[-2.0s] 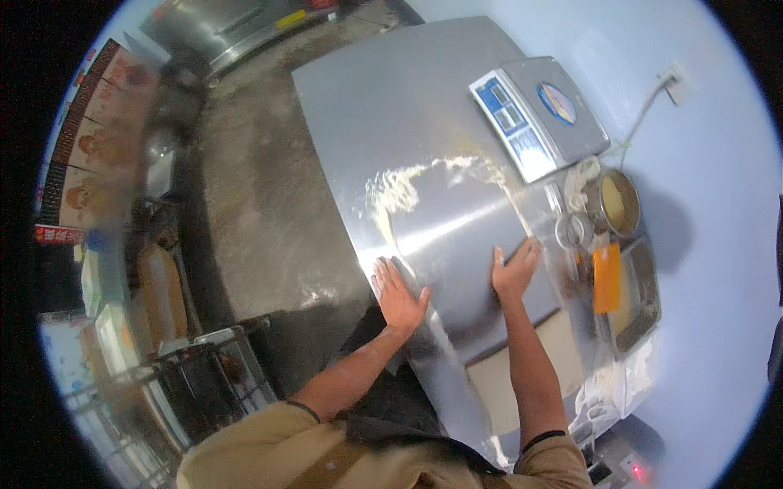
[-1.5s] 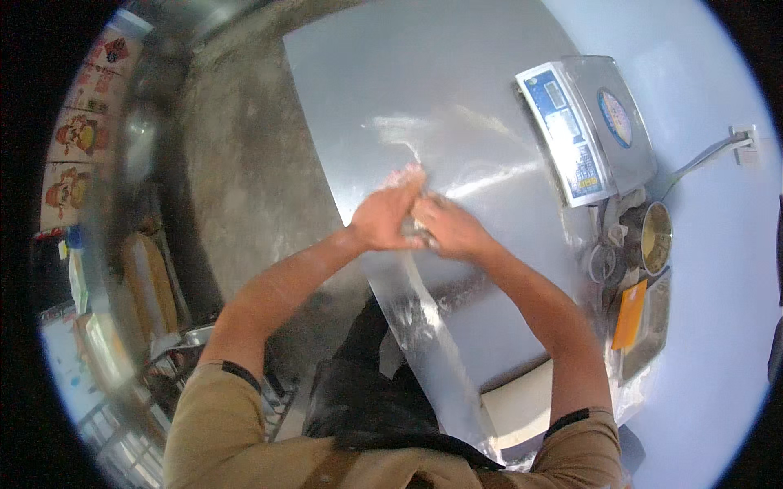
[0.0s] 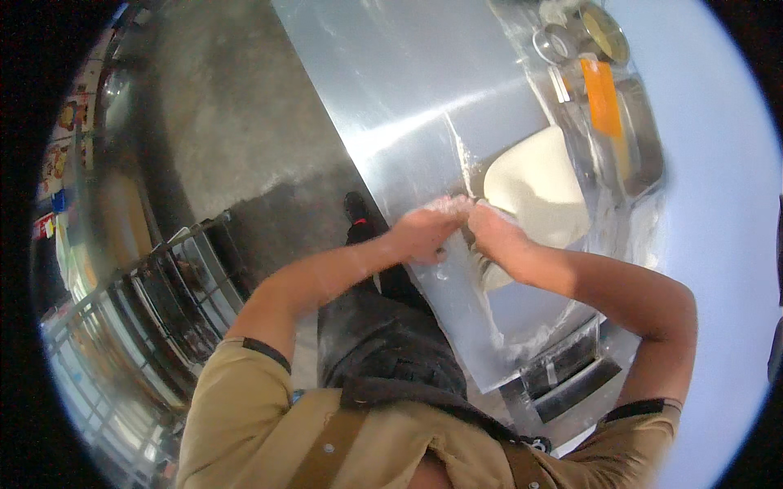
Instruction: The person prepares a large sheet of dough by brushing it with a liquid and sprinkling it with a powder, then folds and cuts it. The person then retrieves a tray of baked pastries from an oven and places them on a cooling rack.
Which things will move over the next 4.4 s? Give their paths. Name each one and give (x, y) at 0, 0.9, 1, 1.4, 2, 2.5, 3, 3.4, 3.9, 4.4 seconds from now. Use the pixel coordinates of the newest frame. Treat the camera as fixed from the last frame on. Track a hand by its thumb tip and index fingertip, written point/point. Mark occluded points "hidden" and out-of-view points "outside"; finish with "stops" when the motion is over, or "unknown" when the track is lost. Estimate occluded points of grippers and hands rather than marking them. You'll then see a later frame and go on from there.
folded dough sheet: (533, 198) (533, 198) (533, 198) (533, 198) (523, 211) (540, 204) (540, 262) (549, 239) (537, 243) (542, 240)
left hand: (446, 252)/(470, 210) (467, 332)/(470, 306) (471, 332)/(477, 306) (540, 328)/(552, 296) (553, 212)/(559, 190) (561, 191)/(570, 182) (575, 267)/(581, 253) (578, 230)/(580, 214) (567, 247)/(581, 232) (435, 183)/(451, 170)
right hand: (486, 225)/(485, 216) (469, 260)/(464, 241) (489, 286)/(496, 267) (477, 331)/(499, 347) (564, 254)/(577, 270) (491, 244)/(499, 237) (504, 292)/(498, 290) (521, 266)/(518, 266) (509, 285)/(516, 289) (462, 223)/(473, 195)

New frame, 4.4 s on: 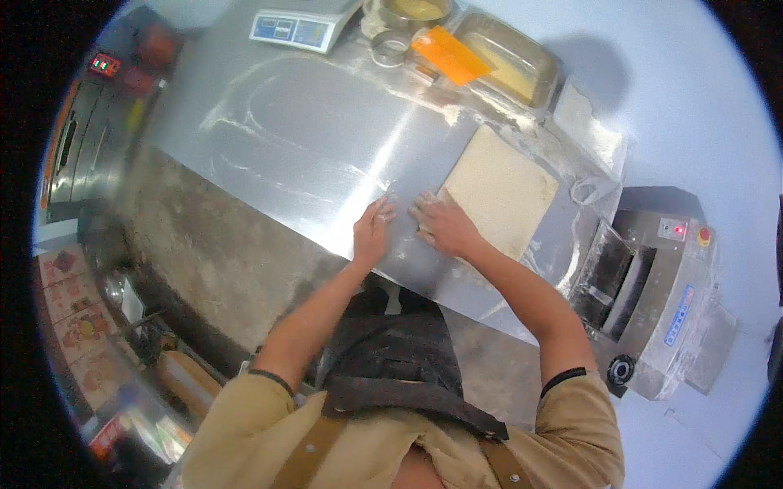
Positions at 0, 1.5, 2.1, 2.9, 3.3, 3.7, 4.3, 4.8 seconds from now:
left hand: (386, 219)/(391, 201) (448, 222)/(412, 205) (450, 238)/(413, 220) (511, 280)/(517, 254) (500, 288)/(510, 250) (221, 158)/(238, 121) (80, 190)/(88, 175) (83, 215)/(86, 207)
right hand: (425, 232)/(417, 208) (469, 294)/(461, 257) (478, 170)/(473, 136) (519, 177)/(524, 152) (525, 201)/(533, 177) (266, 139)/(269, 142) (69, 177)/(70, 180) (74, 147)/(76, 143)

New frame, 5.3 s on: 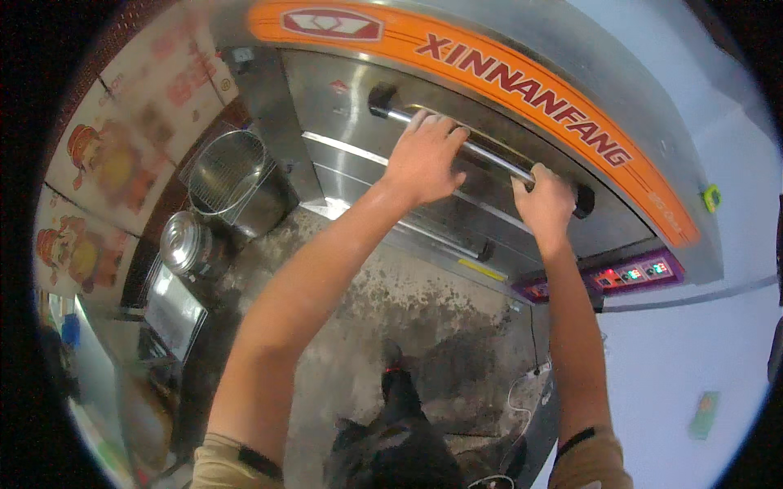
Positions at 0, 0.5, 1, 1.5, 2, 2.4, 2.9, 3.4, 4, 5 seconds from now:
steel oven door with bar handle: (471, 144) (429, 202) (429, 203) (418, 213) (384, 173) (476, 166) (457, 144) hidden hidden hidden
left hand: (455, 173)/(457, 139) (416, 250)/(414, 243) (414, 260)/(412, 249) (415, 277)/(419, 255) (302, 398)/(296, 397) (271, 488)/(268, 487) (269, 420)/(274, 423) (287, 474)/(292, 473) outside outside
right hand: (516, 183)/(532, 179) (463, 275)/(475, 266) (454, 276)/(467, 261) (452, 273)/(470, 262) (431, 270)/(445, 257) (546, 240)/(560, 228) (543, 175)/(555, 167) (285, 379)/(290, 373) (178, 478)/(180, 475) outside

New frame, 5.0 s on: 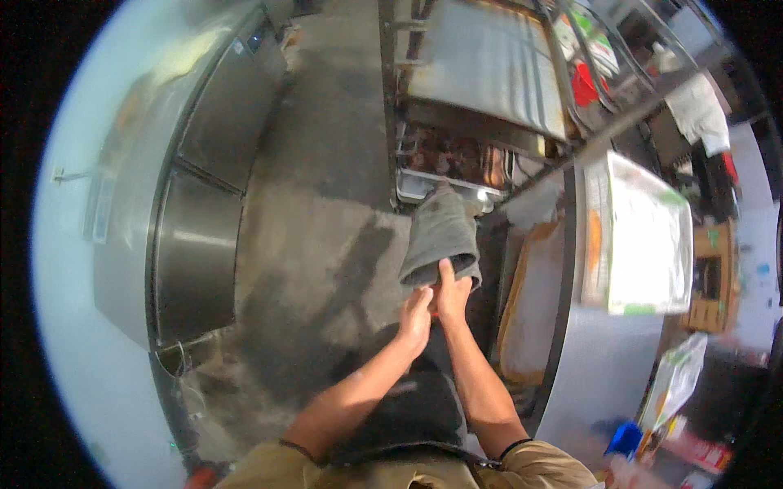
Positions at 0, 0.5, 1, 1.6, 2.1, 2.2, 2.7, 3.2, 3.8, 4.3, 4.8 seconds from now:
left hand: (425, 290)/(435, 286) (391, 425)/(401, 425) outside outside outside outside outside outside outside outside outside
right hand: (445, 256)/(449, 254) (411, 441)/(434, 430) outside outside outside outside outside outside outside outside outside

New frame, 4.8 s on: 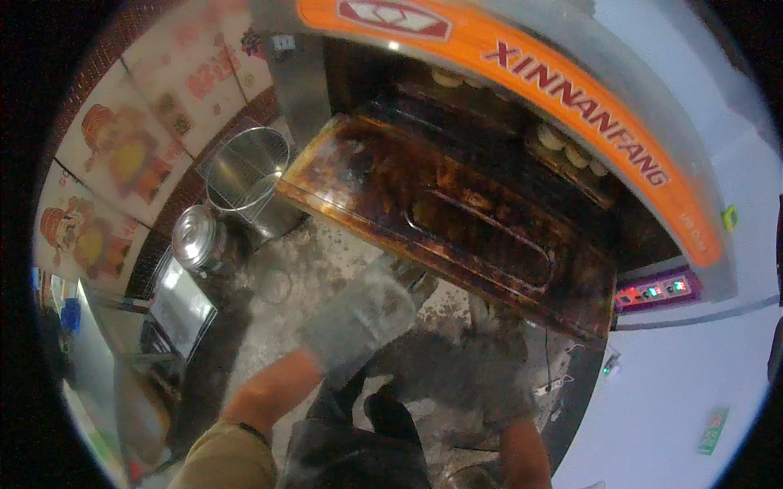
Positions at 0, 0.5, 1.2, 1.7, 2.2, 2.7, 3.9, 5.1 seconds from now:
baking tray of golden pastries: (459, 86) hidden hidden (404, 92) (409, 131) (384, 197) (368, 224) (191, 248)
left hand: (400, 304)/(405, 287) (311, 336)/(319, 324) (243, 276)/(253, 268) (263, 263)/(273, 249) (280, 204)/(287, 216) (288, 235)/(313, 240) (272, 297)/(287, 297) (168, 305)/(176, 306)
right hand: (471, 319)/(484, 289) (446, 120)/(459, 100) (417, 93)/(424, 73) (422, 127)/(429, 121) (397, 221)/(403, 212) (351, 356)/(360, 326) (419, 360)/(437, 338) (222, 331)/(234, 324)

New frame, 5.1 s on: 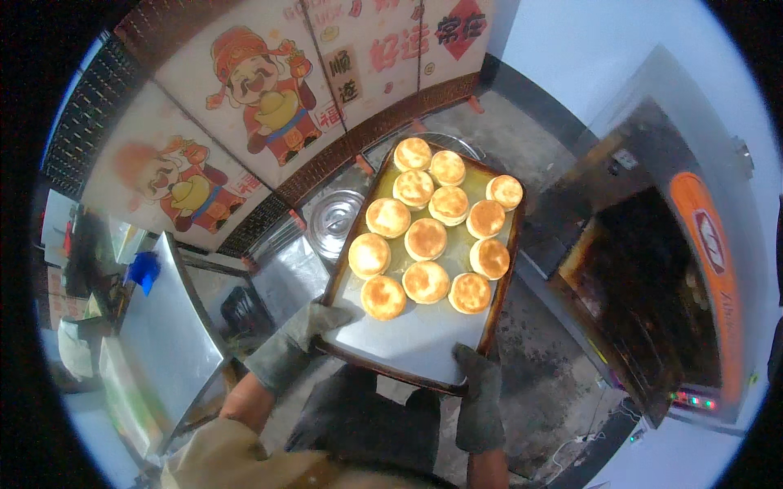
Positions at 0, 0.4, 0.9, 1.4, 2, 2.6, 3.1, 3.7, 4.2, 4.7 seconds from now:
baking tray of golden pastries: (428, 257) (422, 259) (425, 267) (435, 268) (466, 273) (505, 285) (495, 293) (500, 292) (493, 291) (490, 294)
baking tray of golden pastries: hidden hidden hidden hidden hidden hidden hidden (655, 335) (657, 354) (652, 368)
left hand: (352, 318)/(353, 319) (358, 302)/(359, 301) (364, 310)/(367, 308) (384, 308)/(386, 306) (435, 327)/(438, 316) (498, 362)/(492, 350) (495, 373)/(484, 357) (500, 368)/(488, 352) (491, 370)/(479, 355) (484, 364)/(483, 359)
right hand: (469, 374)/(472, 366) (459, 365)/(461, 361) (456, 348)/(457, 345) (468, 332)/(467, 329) (490, 336)/(486, 335) (552, 394)/(543, 383) (660, 353)/(667, 342) (653, 348)/(656, 340) (644, 380)/(646, 373) (630, 403)/(632, 396)

